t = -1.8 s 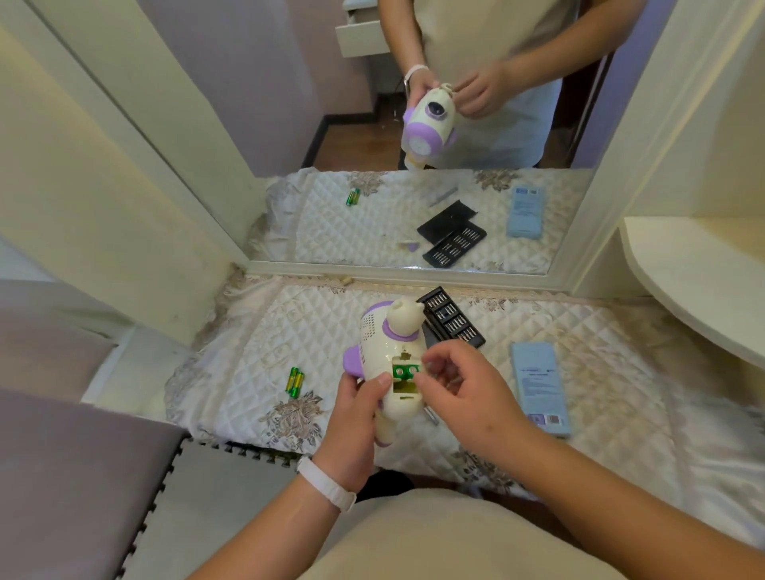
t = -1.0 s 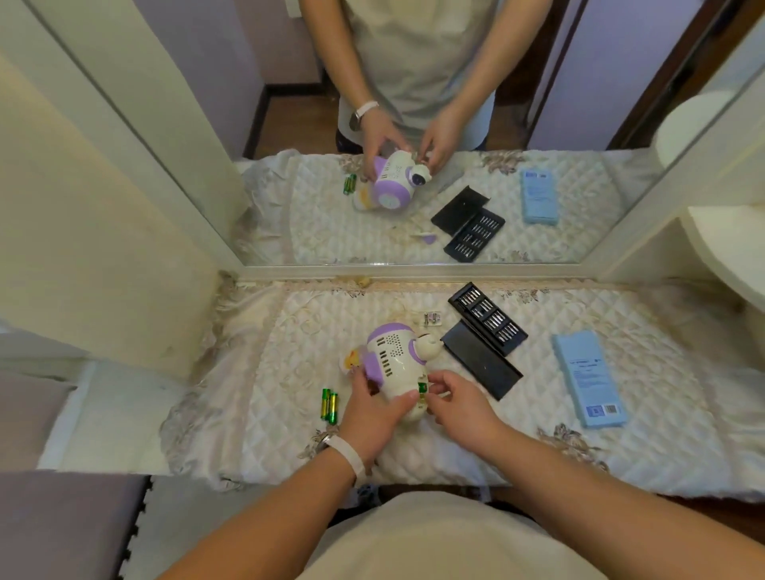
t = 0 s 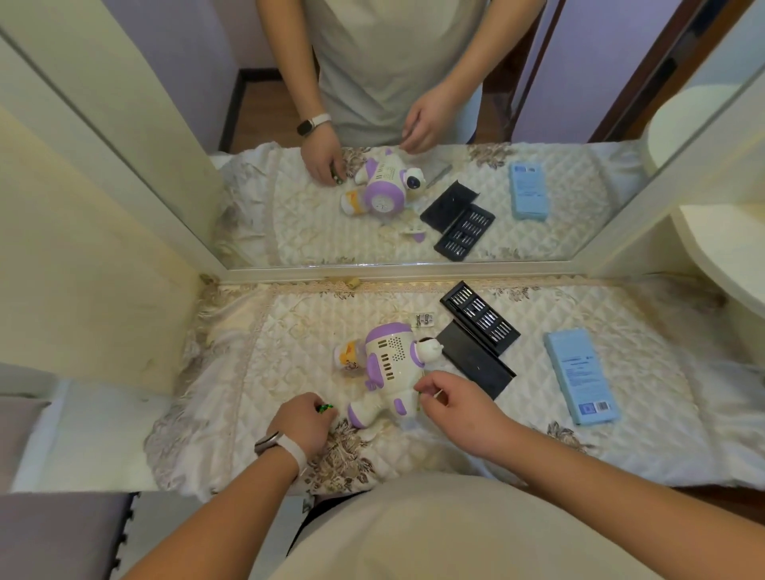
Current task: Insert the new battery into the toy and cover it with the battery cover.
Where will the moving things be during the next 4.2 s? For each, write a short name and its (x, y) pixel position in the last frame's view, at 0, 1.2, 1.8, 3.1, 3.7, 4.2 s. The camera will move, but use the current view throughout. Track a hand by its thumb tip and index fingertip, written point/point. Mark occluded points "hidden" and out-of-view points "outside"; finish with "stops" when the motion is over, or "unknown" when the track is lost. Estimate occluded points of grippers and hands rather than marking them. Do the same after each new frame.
green and gold battery: (322, 408) (438, 351) (466, 339) (464, 369) (477, 387) (492, 387)
green and gold battery: (327, 408) (466, 358) (490, 352) (474, 371) (491, 384) (506, 384)
left hand: (333, 404)/(325, 419) (423, 344)/(436, 332) (455, 349)/(458, 338) (459, 380)/(485, 365) (413, 393)/(387, 373) (416, 378)/(378, 363)
right hand: (421, 395)/(412, 389) (456, 360)/(460, 344) (485, 355)/(490, 334) (455, 379)/(447, 361) (476, 391)/(476, 379) (491, 391)/(493, 381)

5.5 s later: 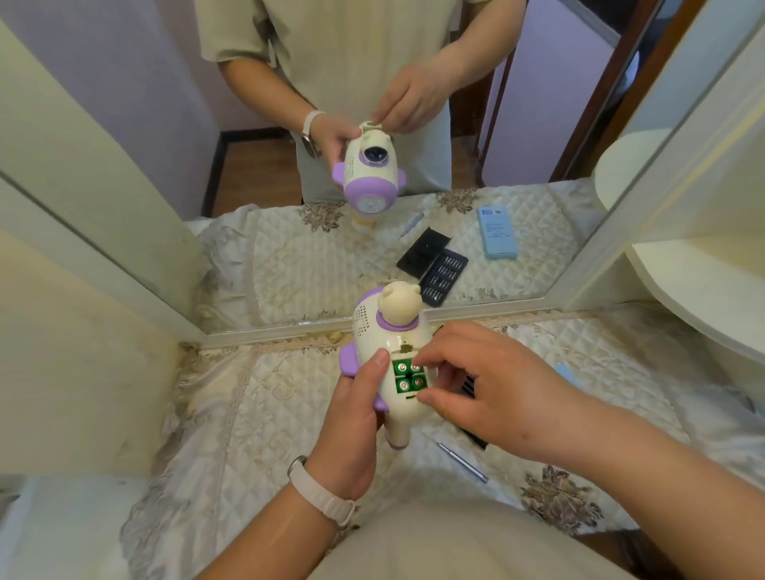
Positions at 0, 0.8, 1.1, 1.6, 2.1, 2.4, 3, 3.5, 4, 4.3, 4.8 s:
white and purple bubble gun toy: (388, 353) (333, 353) (313, 368) (328, 364) (335, 385) (390, 395) (528, 392) (569, 370) (550, 333) (542, 326) (554, 327)
green and gold battery: (404, 385) (351, 383) (340, 398) (353, 394) (359, 418) (412, 430) (536, 426) hidden hidden hidden hidden
green and gold battery: (418, 383) (360, 380) (347, 395) (360, 391) (367, 415) (422, 426) (549, 423) hidden hidden hidden hidden
white battery cover with purple fin: (409, 368) (409, 368) (406, 369) (409, 369) (449, 384) (489, 399) (566, 387) (595, 380) (590, 349) (584, 347) (580, 364)
left hand: (388, 354)/(402, 349) (338, 358)/(334, 354) (330, 376)/(311, 372) (343, 371)/(325, 370) (343, 398)/(338, 391) (404, 401)/(394, 399) (531, 393)/(520, 382) (577, 370)/(568, 361) (551, 330)/(557, 335) (554, 324)/(534, 327) (585, 342)/(536, 317)
right hand: (418, 395)/(413, 370) (411, 383)/(405, 372) (407, 374)/(407, 360) (400, 370)/(411, 364) (449, 371)/(451, 388) (490, 390)/(489, 392) (576, 378)/(568, 367) (616, 367)/(607, 358) (603, 336)/(598, 329) (593, 333)/(584, 324) (597, 356)/(580, 316)

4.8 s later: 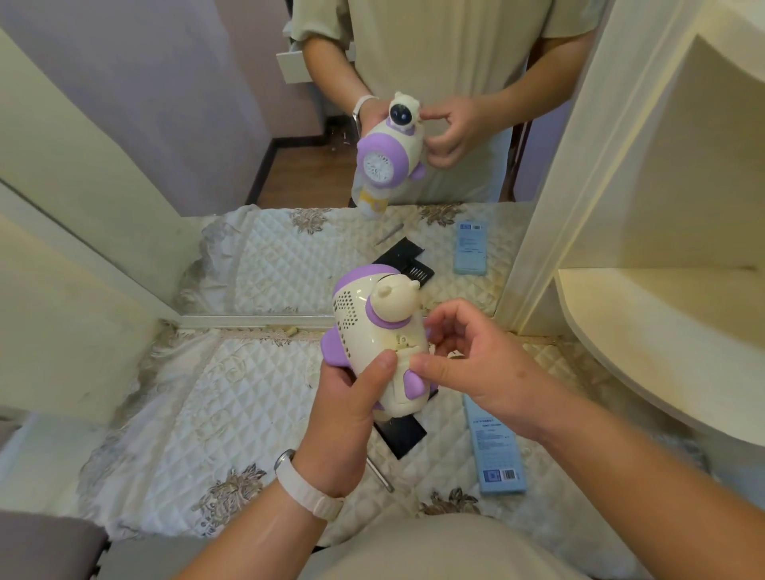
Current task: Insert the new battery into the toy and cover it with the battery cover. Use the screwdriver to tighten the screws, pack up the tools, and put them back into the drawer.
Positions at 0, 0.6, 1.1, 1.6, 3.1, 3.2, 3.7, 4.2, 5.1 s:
white and purple bubble gun toy: (378, 335) (387, 326) (400, 325) (397, 327) (316, 373) (302, 379) (298, 393) (291, 396) (275, 391)
white battery cover with purple fin: (410, 375) (422, 380) (437, 381) (437, 382) (328, 419) (307, 425) (294, 436) (294, 432) (299, 430)
silver screwdriver: (378, 472) (378, 472) (378, 472) (378, 472) (378, 472) (378, 472) (377, 468) (377, 464) (436, 452)
left hand: (391, 352)/(390, 326) (408, 358)/(409, 327) (430, 352)/(419, 318) (420, 358)/(409, 323) (310, 398)/(314, 371) (293, 403)/(299, 375) (280, 421)/(286, 395) (294, 419)/(265, 394) (365, 447)/(366, 443)
right hand: (403, 367)/(418, 329) (422, 364)/(420, 311) (440, 362)/(429, 310) (443, 365)/(435, 314) (325, 400)/(329, 364) (303, 407)/(312, 372) (300, 429)/(305, 415) (370, 475)/(381, 477) (438, 454)/(442, 463)

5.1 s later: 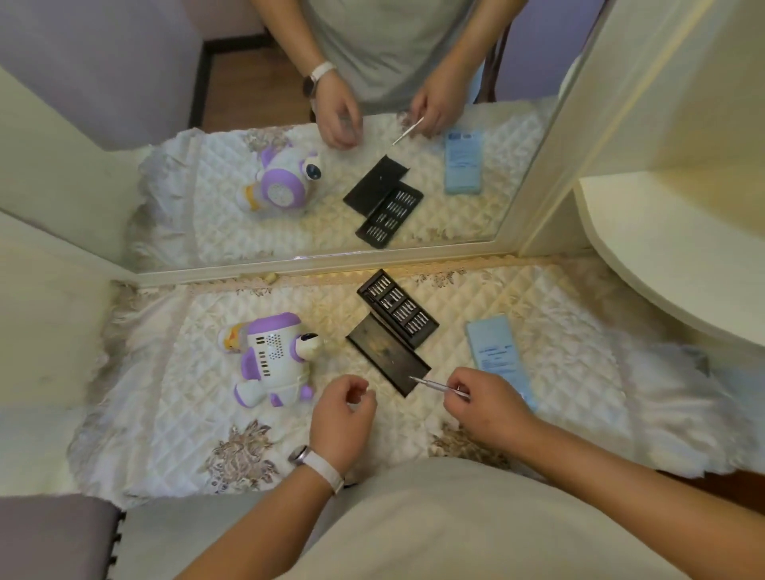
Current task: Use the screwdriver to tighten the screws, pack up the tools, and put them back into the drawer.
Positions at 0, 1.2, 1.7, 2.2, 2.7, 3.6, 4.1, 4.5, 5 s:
white and purple bubble gun toy: (274, 358) (274, 358) (274, 358) (274, 358) (274, 358) (274, 358) (278, 341) (281, 335) (231, 277)
white battery cover with purple fin: (306, 391) (306, 391) (306, 391) (306, 391) (306, 391) (306, 391) (293, 383) (295, 375) (240, 328)
silver screwdriver: (442, 387) (492, 361) (464, 352) (365, 363) (299, 382) (279, 338) (300, 350) (308, 333) (259, 305)
tiny metal screw: hidden hidden hidden (321, 346) (259, 355) (242, 310) (262, 326) (267, 316) (183, 299)
left hand: (370, 393)/(370, 390) (401, 347)/(403, 353) (400, 328)/(399, 312) (321, 348)/(318, 326) (256, 359)/(255, 336) (230, 334)/(230, 316) (280, 363)/(250, 344) (278, 356)/(243, 336) (186, 312)/(190, 278)
right hand: (447, 392)/(452, 400) (501, 365)/(505, 374) (478, 362)/(483, 375) (382, 387)/(379, 399) (303, 408)/(301, 422) (286, 361)/(276, 370) (306, 368)/(299, 379) (318, 342)/(305, 351) (258, 313)/(239, 324)

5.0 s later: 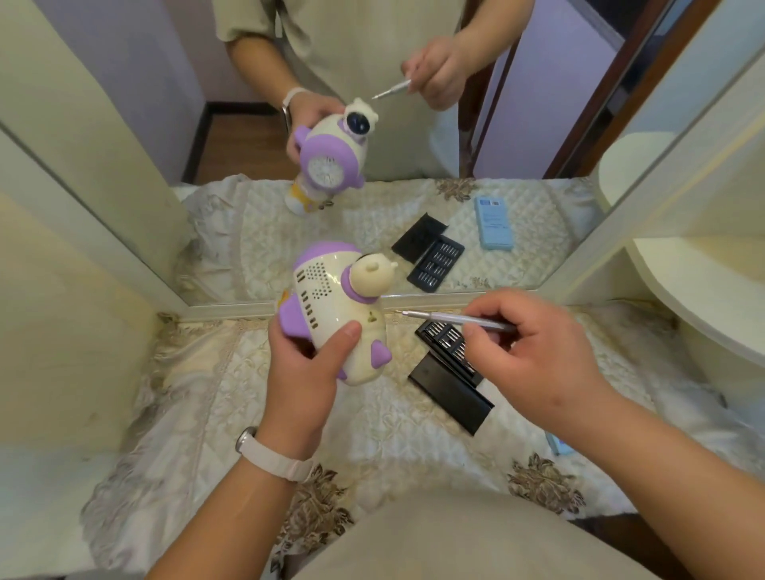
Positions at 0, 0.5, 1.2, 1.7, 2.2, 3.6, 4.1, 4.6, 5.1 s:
white and purple bubble gun toy: (337, 306) (326, 284) (339, 289) (344, 292) (355, 291) (363, 310) stops
white battery cover with purple fin: (379, 350) (384, 352) (397, 364) (402, 365) (414, 366) (419, 383) (422, 383) stops
silver screwdriver: (457, 319) (454, 310) (461, 317) (465, 316) (482, 317) (484, 333) (486, 332) (491, 332) (494, 332)
tiny metal screw: (390, 311) (380, 308) (396, 316) (403, 319) (418, 320) hidden hidden hidden hidden
left hand: (355, 329)/(319, 302) (354, 323)/(300, 283) (377, 337)/(303, 285) (387, 339)/(309, 278) (402, 338)/(325, 276) (406, 356)/(331, 294) (408, 356)/(337, 294) (412, 352)/(341, 294) (411, 356)/(343, 299)
right hand: (463, 325)/(462, 331) (469, 322)/(462, 313) (474, 323)/(467, 315) (468, 331)/(468, 316) (476, 330)/(474, 314) (487, 350)/(490, 341) (488, 351)/(490, 339) (492, 356)/(492, 337) (487, 356)/(486, 329)

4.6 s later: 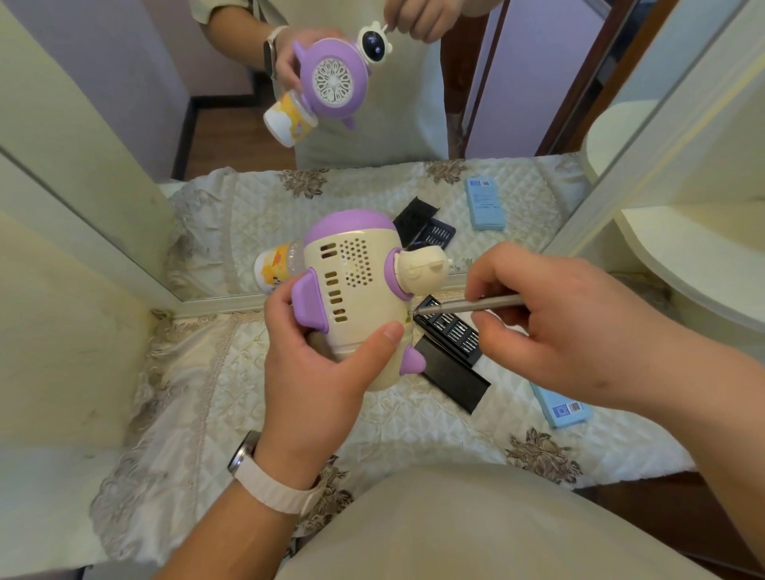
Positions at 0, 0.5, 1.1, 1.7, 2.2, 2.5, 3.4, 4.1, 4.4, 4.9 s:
white and purple bubble gun toy: (356, 292) (357, 294) (358, 294) (353, 285) (345, 270) (345, 271) (342, 287) stops
white battery cover with purple fin: (411, 359) (414, 361) (415, 362) (408, 351) (402, 338) (403, 337) (397, 355) stops
silver screwdriver: (471, 304) (474, 303) (477, 304) (469, 299) (463, 285) (461, 287) (459, 302) stops
left hand: (394, 329)/(323, 277) (394, 334)/(326, 281) (399, 331)/(329, 283) (388, 319)/(319, 273) (384, 307)/(313, 262) (379, 307)/(315, 263) (385, 328)/(317, 285) (375, 325)/(309, 278) stops
right hand: (473, 327)/(472, 309) (468, 328)/(466, 302) (477, 321)/(475, 304) (469, 321)/(468, 298) (462, 291)/(465, 281) (462, 285)/(477, 292) (461, 309)/(458, 299) (453, 301)/(467, 301) (454, 314)/(460, 294) (447, 312)/(456, 294)

